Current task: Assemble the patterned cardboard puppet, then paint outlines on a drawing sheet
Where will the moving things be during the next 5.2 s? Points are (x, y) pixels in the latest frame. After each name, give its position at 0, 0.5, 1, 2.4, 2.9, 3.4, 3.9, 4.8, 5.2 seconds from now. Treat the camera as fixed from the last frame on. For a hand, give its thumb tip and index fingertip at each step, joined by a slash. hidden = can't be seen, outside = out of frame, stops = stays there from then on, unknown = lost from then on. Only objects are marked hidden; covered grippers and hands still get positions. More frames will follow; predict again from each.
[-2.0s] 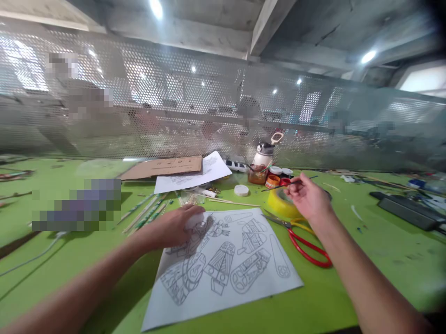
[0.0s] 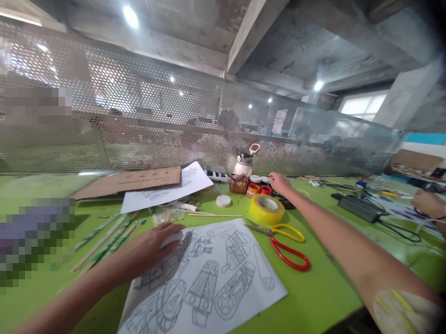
orange paint jar: (253, 189) (253, 189) (251, 191) (186, 224) (157, 207) (143, 204) (233, 194) (239, 200) (239, 200)
thin blue paintbrush: hidden hidden hidden (229, 203) (269, 176) (299, 175) hidden hidden hidden
left hand: (178, 242)/(184, 230) (177, 242)/(184, 230) (176, 243)/(184, 227) (195, 240)/(188, 211) (169, 216)/(156, 205) (155, 212)/(140, 206) (237, 205)/(226, 194) (229, 197)/(224, 180) (209, 205)/(208, 187)
right hand: (269, 179)/(268, 178) (248, 190)/(258, 183) (248, 190)/(255, 184) (215, 227)/(213, 195) (273, 171)/(262, 166) (298, 171)/(288, 171) (275, 182)/(271, 184) (259, 187)/(263, 185) unknown

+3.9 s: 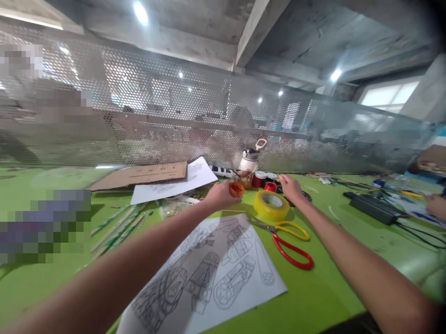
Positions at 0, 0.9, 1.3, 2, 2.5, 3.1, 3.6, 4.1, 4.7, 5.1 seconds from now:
orange paint jar: (236, 189) (244, 195) stops
black paint jar: hidden hidden hidden (232, 193) (204, 210) (202, 210) (202, 206) (202, 217) (201, 220) (185, 211)
thin blue paintbrush: hidden hidden hidden (240, 180) (240, 180) (240, 179) (259, 182) (232, 219) (228, 224) (241, 205)
left hand: (240, 200)/(230, 188) (231, 192)/(228, 175) (211, 199)/(211, 181) (192, 224)/(201, 219) (190, 233)/(198, 227) (202, 218)/(199, 200) (203, 219)/(203, 198) (203, 225)/(205, 204) (204, 228)/(205, 201) (190, 223)/(185, 194)
right hand: (281, 177)/(277, 180) (264, 182)/(268, 181) unknown

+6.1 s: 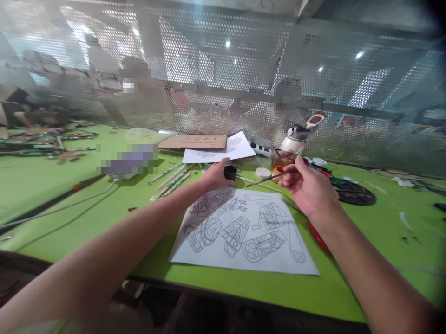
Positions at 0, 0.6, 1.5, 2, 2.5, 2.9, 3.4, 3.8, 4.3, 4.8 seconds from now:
thin blue paintbrush: (275, 176) (298, 160) (287, 180) (297, 173) (303, 181) (302, 182) (299, 186) (297, 186) stops
left hand: (234, 184)/(229, 160) (214, 176)/(217, 173) (214, 182)/(218, 174) (204, 172)/(208, 171) (207, 178)/(213, 180) (209, 181)/(218, 180) (211, 180)/(218, 180) (209, 181)/(219, 180) (208, 182)/(218, 180) (205, 182)/(215, 179)
right hand: (298, 155)/(289, 168) (300, 158)/(302, 163) (299, 155)/(302, 166) (311, 154)/(315, 164) (314, 163)/(319, 171) (315, 164)/(319, 172) (311, 166)/(313, 174) (308, 165)/(311, 175) stops

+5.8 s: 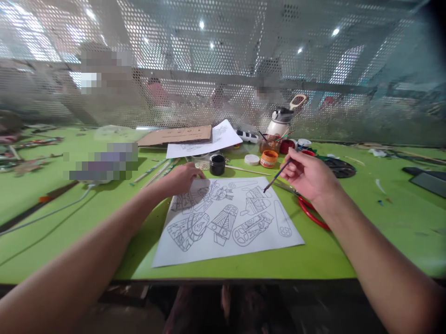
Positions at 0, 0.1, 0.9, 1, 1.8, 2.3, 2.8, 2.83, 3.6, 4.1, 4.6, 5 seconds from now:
white sheet with line drawings: (226, 216) (226, 217) (225, 217) (224, 214) (219, 218) (219, 223) (218, 222) (218, 222) (228, 212) (236, 214) stops

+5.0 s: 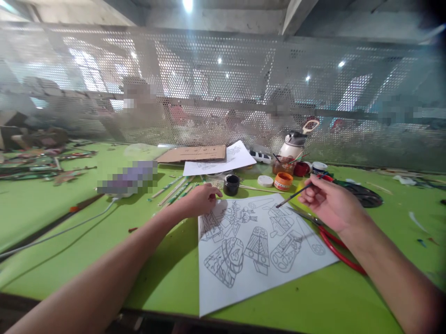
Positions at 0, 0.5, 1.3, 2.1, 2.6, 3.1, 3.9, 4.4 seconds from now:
left hand: (213, 200)/(221, 199) (211, 204)/(221, 200) (212, 203)/(219, 200) (191, 172)/(192, 171) (193, 175)/(193, 172) (210, 174)/(210, 174) (210, 168)/(212, 170) (214, 160)/(209, 160)

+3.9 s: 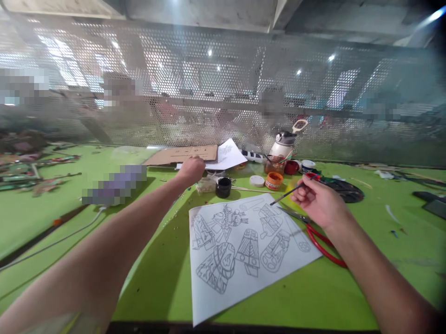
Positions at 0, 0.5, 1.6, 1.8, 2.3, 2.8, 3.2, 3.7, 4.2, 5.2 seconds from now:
thin blue paintbrush: (289, 193) (289, 193) (296, 189) (301, 186) (303, 185) (304, 185) (312, 180) (295, 185) (259, 176) hidden
white sheet with line drawings: (213, 163) (216, 164) (229, 114) (239, 128) (171, 217) (143, 230) (136, 242) stops
left hand: (201, 172)/(203, 174) (205, 163)/(200, 163) (206, 158)/(214, 161) (188, 197)/(203, 191) (142, 253)/(150, 242) (177, 244)/(178, 246) (186, 273)/(191, 267) (204, 248)/(205, 234) (201, 253)/(203, 249) (192, 253)/(198, 236)
right hand: (302, 176)/(302, 185) (303, 177)/(302, 185) (308, 175)/(309, 180) (315, 173)/(314, 179) (317, 173)/(317, 179) (317, 174)/(317, 181) (315, 175)/(310, 176) (294, 193)/(285, 186) (257, 174)/(252, 176) (214, 326)/(210, 272)

